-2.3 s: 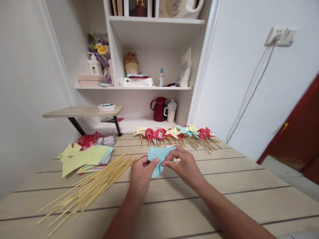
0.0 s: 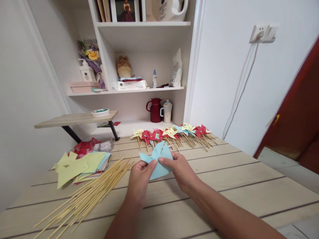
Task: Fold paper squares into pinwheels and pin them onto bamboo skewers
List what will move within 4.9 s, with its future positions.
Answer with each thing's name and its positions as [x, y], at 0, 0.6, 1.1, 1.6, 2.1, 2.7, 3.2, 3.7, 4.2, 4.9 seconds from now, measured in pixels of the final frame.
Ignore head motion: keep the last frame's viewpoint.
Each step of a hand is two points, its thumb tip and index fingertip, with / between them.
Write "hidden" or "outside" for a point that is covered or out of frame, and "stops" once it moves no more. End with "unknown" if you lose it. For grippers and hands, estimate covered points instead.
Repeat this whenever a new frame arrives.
light blue paper pinwheel: [159, 161] [158, 160] [153, 161] [150, 161] [150, 160] [153, 161] stops
left hand: [158, 160]/[158, 159] [158, 161]/[159, 158] [152, 158]/[152, 158] [149, 158]/[149, 159] [148, 158]/[150, 159] [154, 159]/[153, 162] [156, 160]/[155, 161] [157, 160]/[156, 160] [156, 159]/[156, 160] [154, 162]/[156, 162]
right hand: [159, 159]/[160, 160] [160, 158]/[158, 157] [160, 155]/[158, 155] [160, 163]/[157, 148] [159, 171]/[157, 166] [157, 163]/[161, 167] [158, 163]/[162, 165] [158, 162]/[164, 151] [158, 163]/[166, 138] [158, 164]/[159, 142]

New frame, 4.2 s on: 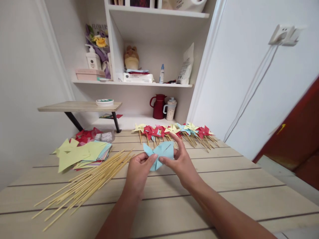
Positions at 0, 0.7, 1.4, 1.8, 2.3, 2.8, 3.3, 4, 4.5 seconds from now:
light blue paper pinwheel: [159, 155] [158, 155] [160, 159] [159, 156] [162, 153] [159, 154] [158, 155] [151, 155] [155, 158]
left hand: [160, 154]/[159, 155] [157, 156]/[158, 157] [154, 158]/[160, 159] [151, 152]/[139, 136] [163, 156]/[157, 148] [161, 154]/[159, 152] [160, 155]/[158, 154] [152, 153]/[150, 153] [153, 156]/[153, 157]
right hand: [161, 158]/[170, 134] [160, 159]/[163, 137] [164, 157]/[162, 158] [162, 157]/[162, 156] [164, 154]/[166, 156] [163, 156]/[166, 158] [161, 157]/[164, 159] [164, 152]/[165, 150] [164, 160]/[160, 156]

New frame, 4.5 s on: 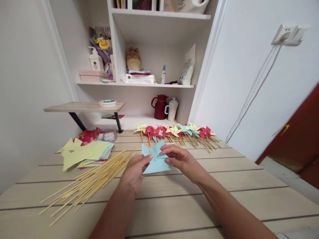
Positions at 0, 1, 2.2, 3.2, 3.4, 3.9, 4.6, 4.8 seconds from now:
right hand: [165, 159]/[161, 155] [162, 165]/[163, 164] [160, 161]/[166, 160] [166, 157]/[164, 159] [166, 162]/[162, 161] [163, 162]/[163, 164] [161, 161]/[164, 162] [161, 161]/[166, 162]

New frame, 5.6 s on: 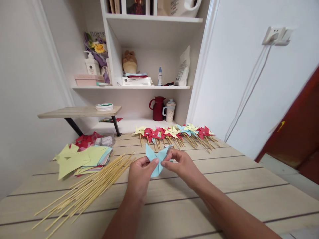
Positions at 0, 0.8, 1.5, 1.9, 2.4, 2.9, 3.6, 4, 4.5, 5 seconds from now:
left hand: [161, 159]/[159, 157] [159, 158]/[158, 156] [161, 158]/[159, 157] [153, 163]/[152, 147] [158, 166]/[161, 165] [159, 162]/[158, 164] [159, 160]/[159, 159] [161, 161]/[161, 159] stops
right hand: [163, 163]/[169, 164] [160, 164]/[159, 160] [160, 160]/[166, 165] [165, 163]/[163, 163] [165, 165]/[161, 164] [166, 155]/[164, 147] [161, 161]/[158, 157] [162, 164]/[165, 165] [161, 163]/[164, 164] [162, 162]/[167, 165]

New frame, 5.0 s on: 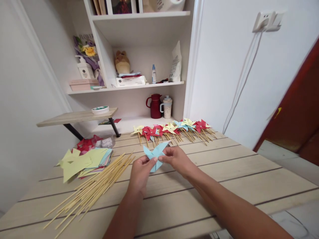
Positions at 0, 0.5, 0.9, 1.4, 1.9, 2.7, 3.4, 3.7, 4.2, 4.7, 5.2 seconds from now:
light blue paper pinwheel: [156, 155] [157, 154] [156, 155] [152, 156] [140, 151] [142, 153] stops
left hand: [159, 158]/[158, 156] [159, 159]/[156, 156] [159, 158]/[157, 157] [154, 157]/[153, 158] [142, 153]/[141, 153] [143, 154]/[144, 154] stops
right hand: [159, 158]/[164, 161] [160, 155]/[164, 159] [159, 157]/[162, 160] [161, 151]/[160, 150] [176, 144]/[176, 146] [170, 156]/[166, 156] [167, 158]/[163, 156] [168, 158]/[165, 158] [167, 159]/[164, 158] [167, 160]/[165, 159] [166, 159]/[164, 161]

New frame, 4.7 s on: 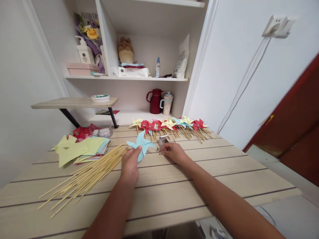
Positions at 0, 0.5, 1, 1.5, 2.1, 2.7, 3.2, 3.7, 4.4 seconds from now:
right hand: [163, 154]/[161, 152] [162, 153]/[160, 154] [160, 153]/[160, 153] [164, 160]/[163, 161] [164, 155]/[164, 156] [165, 161]/[164, 158] [165, 160]/[165, 159] [165, 160]/[164, 160] [157, 147]/[158, 148]

